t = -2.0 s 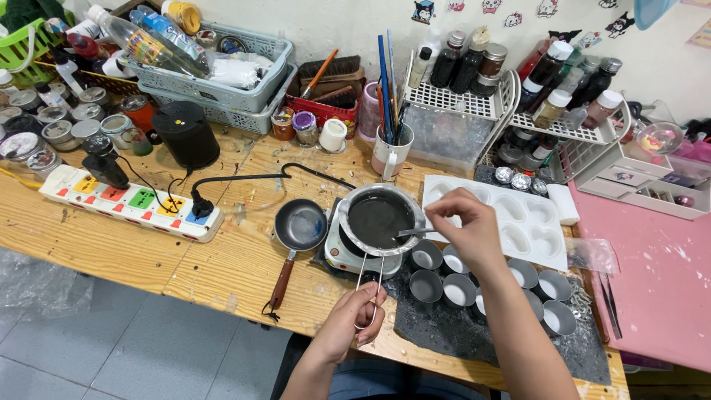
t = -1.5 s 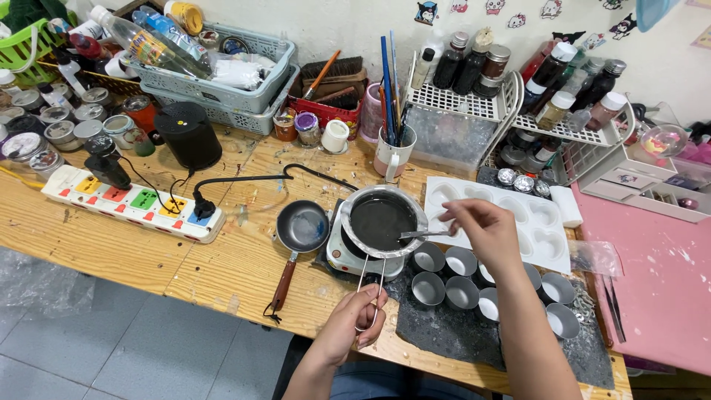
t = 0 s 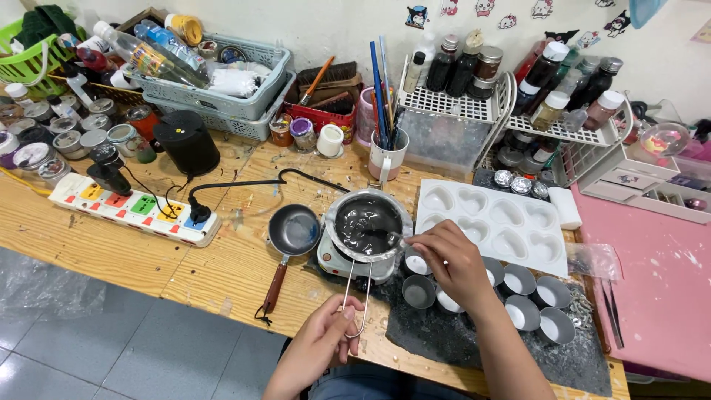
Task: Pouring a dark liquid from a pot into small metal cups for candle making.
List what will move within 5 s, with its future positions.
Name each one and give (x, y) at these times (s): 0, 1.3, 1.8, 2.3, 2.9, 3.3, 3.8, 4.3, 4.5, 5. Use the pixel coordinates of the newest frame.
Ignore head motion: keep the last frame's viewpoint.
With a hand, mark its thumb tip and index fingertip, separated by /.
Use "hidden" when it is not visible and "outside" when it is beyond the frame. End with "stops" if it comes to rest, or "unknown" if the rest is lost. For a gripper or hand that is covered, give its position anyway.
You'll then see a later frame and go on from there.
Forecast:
small metal cup: (419, 291) (419, 291) (419, 291) (419, 291) (419, 291) (419, 291) (419, 291) (417, 292) (420, 288) (447, 281)
left hand: (350, 309)/(364, 311) (370, 295)/(355, 303) (379, 298)/(356, 297) (374, 296)/(358, 307) (373, 296)/(357, 296) (432, 325)/(428, 310) (428, 311)/(424, 306) (417, 321)/(398, 290) (420, 320)/(400, 289) (423, 323)/(418, 298)
right hand: (412, 248)/(409, 239) (450, 252)/(440, 230) (438, 290)/(440, 273) (476, 268)/(453, 265) (459, 288)/(448, 285) (466, 325)/(470, 308) (457, 323)/(462, 317) (427, 315)/(425, 308) (426, 308)/(427, 303) (468, 290)/(464, 288)

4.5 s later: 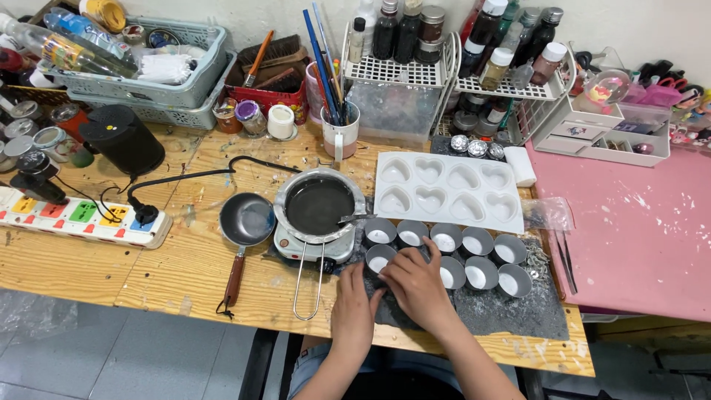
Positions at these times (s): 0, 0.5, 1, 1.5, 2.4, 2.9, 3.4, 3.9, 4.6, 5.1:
small metal cup: (379, 260) (407, 250) (407, 253) (452, 241) (374, 268) (375, 269) (378, 262) (380, 262) (375, 268) (373, 266)
small metal cup: (380, 232) (380, 232) (380, 232) (380, 232) (380, 232) (377, 232) (375, 230) (402, 202) (374, 233) (374, 238)
left hand: (382, 291)/(360, 264) (384, 294)/(378, 270) (411, 272)/(398, 276) (411, 288)/(407, 282) (378, 296)/(374, 283) (377, 291)/(373, 288) (382, 284)/(371, 259) (384, 283)/(375, 263) (372, 290)/(369, 275) (379, 290)/(373, 273)
right hand: (383, 279)/(384, 275) (424, 256)/(421, 255) (423, 266)/(422, 263) (469, 255)/(469, 253) (394, 252)/(389, 236) (395, 249)/(390, 245) (387, 249)/(381, 241) (417, 218)/(417, 211) (381, 253)/(377, 238) (412, 287)/(416, 280)

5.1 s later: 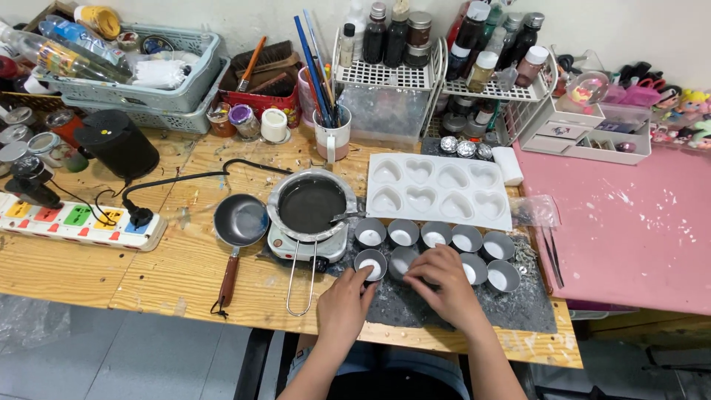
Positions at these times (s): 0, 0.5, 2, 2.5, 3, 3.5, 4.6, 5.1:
small metal cup: (402, 233) (401, 234) (411, 228) (413, 223) (403, 236) stops
small metal cup: (403, 263) (408, 278) (408, 278) (408, 278) (410, 281) (407, 268) stops
small metal cup: hidden hidden hidden hidden (437, 276) (437, 274) (440, 271) (451, 265)
left hand: (376, 288)/(370, 272) (381, 282)/(371, 265) (405, 260)/(384, 254) (416, 263)/(401, 246) (418, 304)/(414, 266) (430, 319)/(419, 293) (431, 314)/(421, 292) (434, 310)/(422, 275)
right hand: (408, 282)/(411, 275) (405, 252)/(409, 241) (422, 230)/(424, 230) (416, 234)/(418, 231) (423, 290)/(430, 272) (435, 292)/(438, 287) (432, 286)/(436, 283) (451, 283)/(457, 281)

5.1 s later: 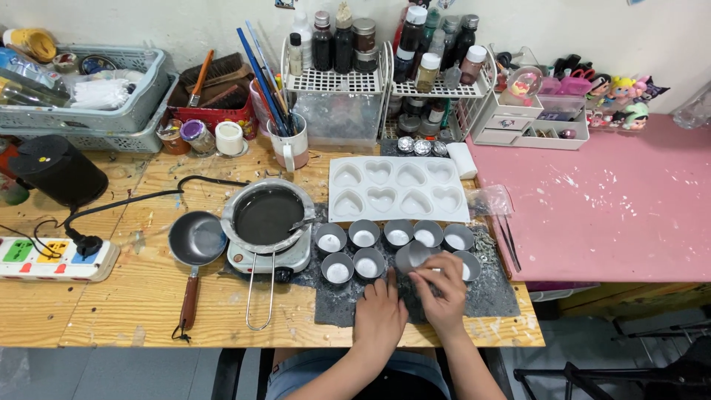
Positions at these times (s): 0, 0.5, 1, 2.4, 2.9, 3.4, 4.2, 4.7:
small metal cup: (412, 257) (400, 263) (395, 267) (406, 268) (406, 268) (406, 268) (401, 263) (400, 266)
small metal cup: (398, 233) (398, 233) (398, 233) (403, 230) (424, 212) (410, 229) (402, 232) (400, 230)
left hand: (401, 303)/(387, 270) (395, 301)/(387, 289) (374, 283)/(377, 258) (402, 264)/(389, 247) (407, 273)/(396, 242) (390, 259)/(397, 247) (414, 289)/(403, 263) (362, 296)/(369, 267)
right hand: (411, 274)/(417, 271) (405, 271)/(404, 265) (395, 291)/(402, 283) (406, 242)/(407, 240) (437, 217)/(438, 217) (416, 236)/(422, 235) (405, 249)/(406, 244) (391, 272)/(393, 260)

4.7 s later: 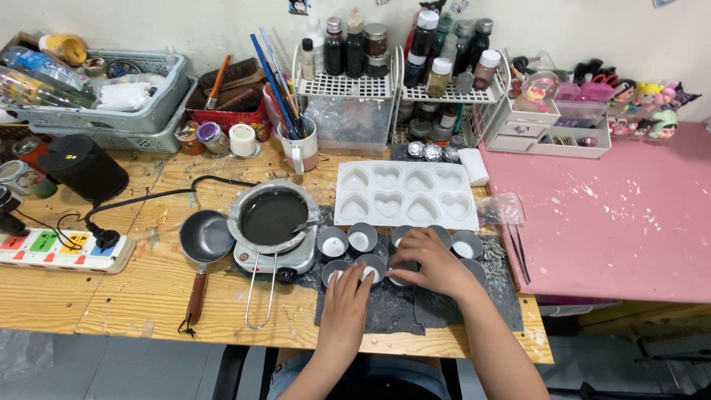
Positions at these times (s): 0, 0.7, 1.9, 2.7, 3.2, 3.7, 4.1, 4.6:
left hand: (362, 302)/(369, 272) (359, 274)/(342, 247) (416, 251)/(410, 251) (403, 248)/(406, 243) (428, 313)/(424, 289) (429, 313)/(423, 284) (429, 311)/(423, 281) (433, 302)/(427, 273)
right hand: (392, 279)/(395, 266) (375, 255)/(368, 247) (428, 257)/(429, 248) (431, 256)/(431, 245) (436, 285)/(440, 279) (437, 281)/(438, 278) stops

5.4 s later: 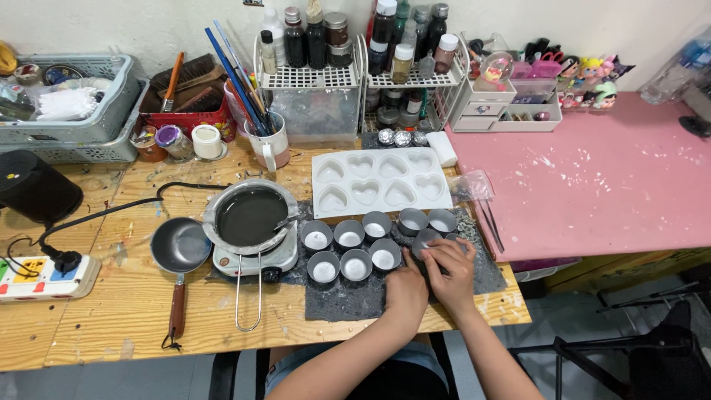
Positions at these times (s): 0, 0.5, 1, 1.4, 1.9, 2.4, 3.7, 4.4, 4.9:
small metal cup: (425, 243) (427, 245) (453, 240) (431, 245) (424, 243) (447, 242) (423, 263) (429, 273) (429, 273)
left hand: (414, 278)/(403, 247) (415, 279)/(412, 255) (410, 280)/(405, 258) (439, 292)/(426, 256) (425, 301)/(419, 273) (440, 298)/(445, 281) (423, 290)/(418, 277) (423, 251)/(406, 242) (427, 254)/(405, 247)
right hand: (424, 253)/(423, 252) (422, 257)/(423, 256) (461, 247)/(459, 248) (436, 254)/(438, 253) (422, 256)/(424, 251) (453, 248)/(453, 249) (410, 240)/(417, 233) (413, 231)/(415, 229) (425, 215)/(425, 214)

